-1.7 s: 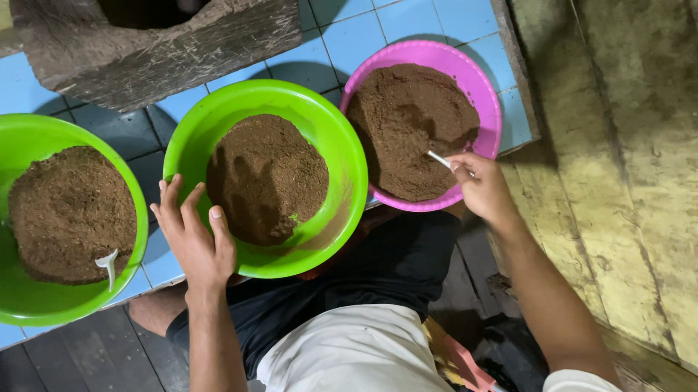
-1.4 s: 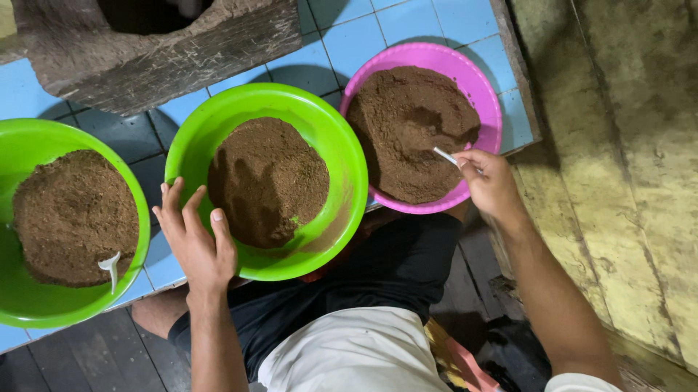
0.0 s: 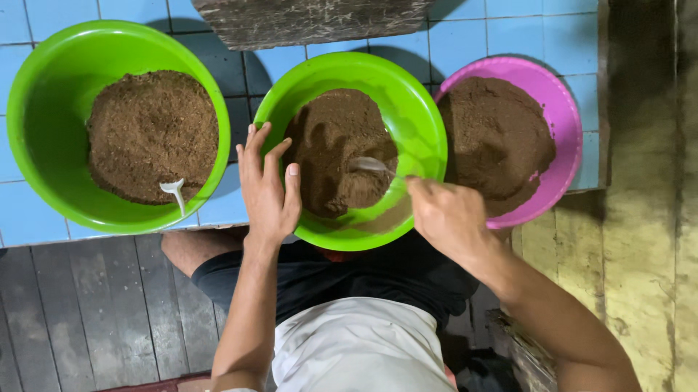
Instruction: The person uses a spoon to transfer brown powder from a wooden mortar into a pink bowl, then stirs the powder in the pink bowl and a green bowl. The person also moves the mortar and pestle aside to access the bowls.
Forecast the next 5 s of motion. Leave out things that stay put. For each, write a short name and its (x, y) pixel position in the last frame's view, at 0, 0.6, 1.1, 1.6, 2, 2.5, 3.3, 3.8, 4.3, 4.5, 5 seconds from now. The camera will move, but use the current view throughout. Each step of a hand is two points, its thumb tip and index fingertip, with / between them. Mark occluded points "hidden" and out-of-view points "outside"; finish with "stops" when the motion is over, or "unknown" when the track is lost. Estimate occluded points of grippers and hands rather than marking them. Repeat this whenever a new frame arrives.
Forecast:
metal spoon: (388, 172) (388, 90) (364, 153) (356, 151) (346, 187) (352, 90) (359, 197) (392, 170) (345, 196) (340, 144) (396, 152)
left hand: (292, 163)/(291, 143) (260, 185)/(277, 138) (260, 181)/(274, 135) (262, 180)/(274, 133) (261, 181)/(273, 134) (261, 181)/(273, 134) (265, 180)/(274, 136) (269, 177)/(276, 134) (273, 175)/(277, 135) stops
right hand: (420, 197)/(413, 193) (421, 112)/(413, 103) (396, 158)/(377, 158) (386, 163)/(370, 158) (378, 191)/(364, 187) (371, 101)/(365, 97) (390, 201)/(371, 202) (424, 184)/(405, 179) (374, 206)/(359, 204) (364, 159)/(356, 157) (423, 169)/(411, 168)

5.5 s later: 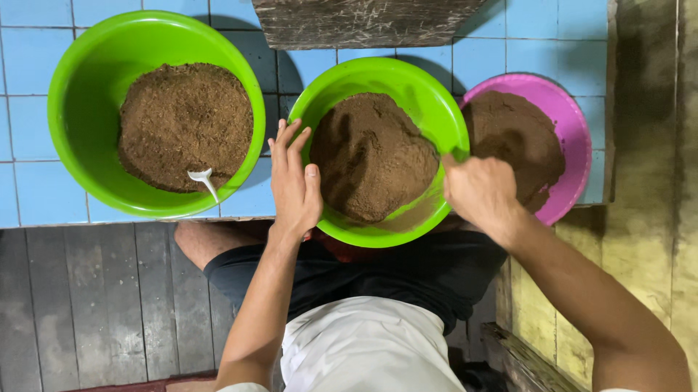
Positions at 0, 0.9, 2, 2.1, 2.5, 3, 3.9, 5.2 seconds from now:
metal spoon: (436, 150) (376, 151) (403, 203) (388, 190) (415, 106) (393, 169) (412, 176) (419, 186)
right hand: (446, 181)/(452, 180) (403, 162)/(397, 163) (431, 205)/(423, 207) (419, 197)/(410, 194) (441, 130)/(436, 127) (422, 177)/(407, 175) (441, 176)/(431, 179) (449, 186)/(431, 186)

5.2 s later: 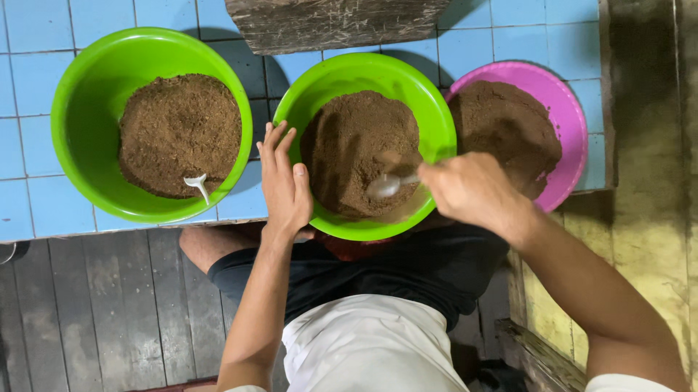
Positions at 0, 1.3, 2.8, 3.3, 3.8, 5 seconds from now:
metal spoon: (406, 181) (420, 176) (368, 171) (367, 168) (409, 119) (500, 137)
left hand: (296, 164)/(296, 129) (294, 164)/(294, 132) (283, 172)/(278, 126) (287, 170)/(280, 127) (291, 168)/(284, 128) (378, 160)/(365, 126)
right hand: (435, 179)/(419, 180) (442, 201)/(438, 195) (389, 177)/(376, 177) (395, 172)/(387, 174) (428, 150)/(421, 139) (530, 166)/(524, 155)

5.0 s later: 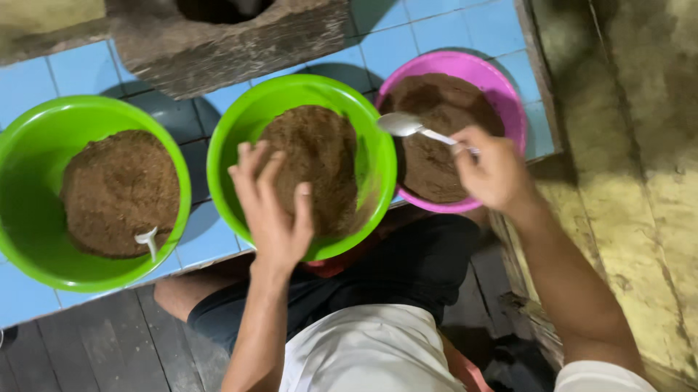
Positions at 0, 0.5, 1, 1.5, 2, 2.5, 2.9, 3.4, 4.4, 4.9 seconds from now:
metal spoon: (428, 133) (494, 123) (454, 152) (466, 153) (437, 136) (517, 130) (476, 159) (484, 158) (493, 154) (345, 160)
left hand: (306, 183)/(283, 154) (459, 237)/(451, 239) (398, 203)/(406, 208) (400, 201)/(408, 209) (418, 200)/(406, 198) (406, 198)/(407, 197) (416, 202)/(405, 199) (403, 202)/(405, 205) (343, 212)/(350, 207) (265, 219)/(273, 209)
right hand: (461, 155)/(454, 145) (499, 160)/(500, 145) (475, 169)/(467, 163) (482, 173)/(481, 173) (452, 155)/(453, 156) (528, 165)/(523, 150) (487, 168)/(477, 167) (499, 163)/(489, 161) (512, 162)/(499, 159) (379, 180)/(370, 168)

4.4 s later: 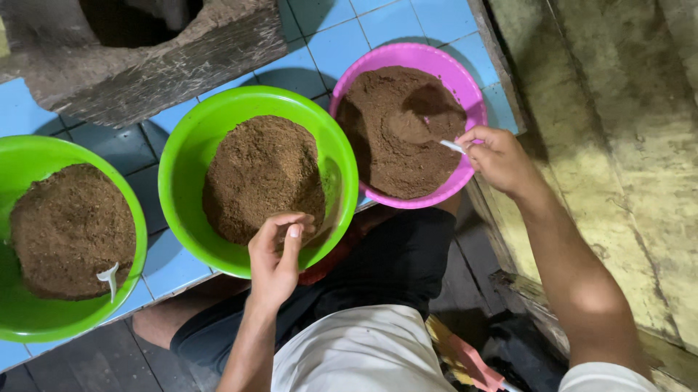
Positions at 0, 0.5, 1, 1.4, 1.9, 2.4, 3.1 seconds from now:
metal spoon: (447, 144) (296, 169) (289, 191) (313, 156) (445, 103) (431, 136) (431, 133)
left hand: (295, 226)/(303, 220) (211, 245)/(218, 234) (200, 238)/(199, 224) (228, 247)/(225, 233) (404, 243)/(391, 215) (390, 228)/(363, 201) (386, 227)/(379, 209)
right hand: (467, 150)/(454, 148) (332, 186)/(323, 174) (323, 205)/(313, 197) (353, 176)/(348, 167) (457, 122)/(451, 115) (448, 140)/(438, 139) (458, 140)/(446, 137)

